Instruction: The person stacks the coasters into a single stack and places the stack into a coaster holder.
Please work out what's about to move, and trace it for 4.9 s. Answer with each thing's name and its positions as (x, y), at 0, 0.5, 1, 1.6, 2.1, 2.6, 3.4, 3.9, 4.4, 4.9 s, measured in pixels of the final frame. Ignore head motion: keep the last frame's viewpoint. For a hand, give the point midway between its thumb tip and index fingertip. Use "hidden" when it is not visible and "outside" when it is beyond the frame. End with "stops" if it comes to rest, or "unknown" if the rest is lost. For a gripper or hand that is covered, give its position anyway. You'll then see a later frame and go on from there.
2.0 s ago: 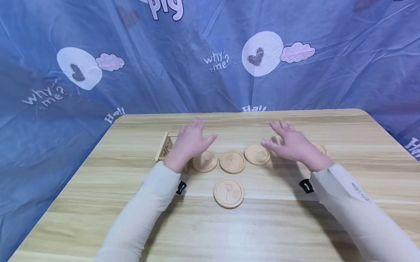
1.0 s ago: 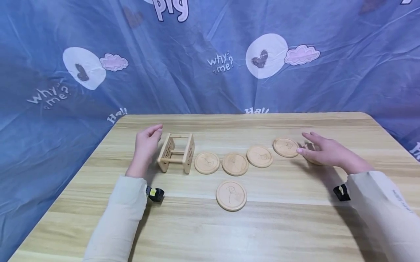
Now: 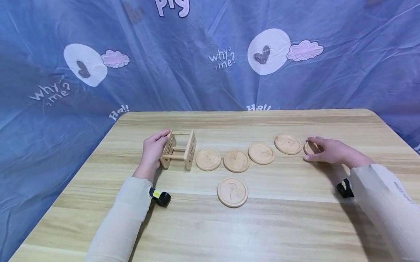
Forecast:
round wooden coaster: (315, 149) (316, 149) (316, 150) (314, 150) (304, 148) (289, 148) (270, 150) (262, 151) stops
right hand: (313, 148) (313, 148) (313, 149) (312, 146) (301, 145) (285, 147) (267, 149) (259, 151) stops

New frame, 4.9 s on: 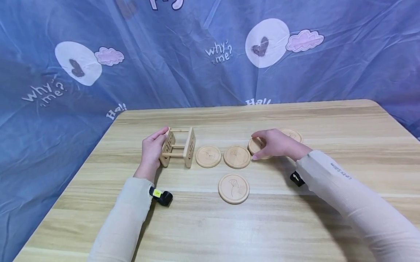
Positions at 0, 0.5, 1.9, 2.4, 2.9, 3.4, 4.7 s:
right hand: (257, 147) (257, 148) (268, 132) (283, 123) (286, 129) (284, 134) (286, 135)

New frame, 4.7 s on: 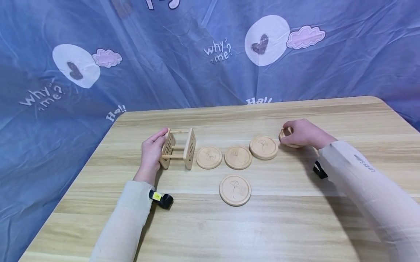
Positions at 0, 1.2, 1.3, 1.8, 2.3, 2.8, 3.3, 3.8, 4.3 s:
round wooden coaster: (291, 137) (282, 135) (280, 135) (271, 140) (265, 144) stops
right hand: (288, 134) (278, 132) (276, 133) (269, 140) (264, 144) (262, 147) (261, 147) (259, 143) (248, 152)

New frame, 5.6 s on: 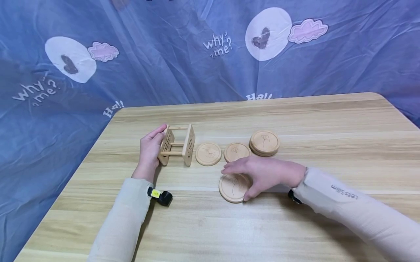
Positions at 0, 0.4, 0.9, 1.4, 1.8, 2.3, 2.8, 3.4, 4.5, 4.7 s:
round wooden coaster: (234, 186) (234, 186) (235, 186) (236, 186) (236, 186) (236, 188) (240, 182) (253, 164) (268, 138) (267, 137)
right hand: (238, 187) (237, 190) (237, 189) (238, 189) (238, 188) (240, 191) (244, 184) (257, 166) (272, 138) (271, 138)

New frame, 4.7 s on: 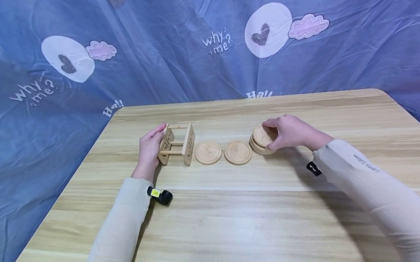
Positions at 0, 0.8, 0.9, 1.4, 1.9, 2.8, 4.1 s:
right hand: (271, 136) (271, 137) (270, 138) (266, 135) (252, 137) (236, 144) (234, 160)

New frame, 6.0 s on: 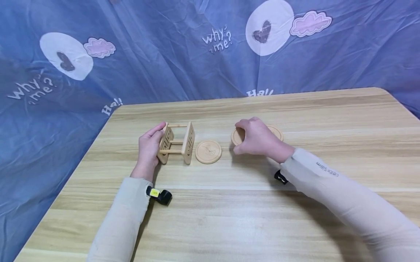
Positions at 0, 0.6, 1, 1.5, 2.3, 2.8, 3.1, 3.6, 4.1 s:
round wooden coaster: (245, 138) (260, 132) (267, 133) stops
right hand: (242, 142) (256, 133) (263, 135) (264, 133) (263, 134) (261, 130) (257, 126) (250, 123) (232, 127)

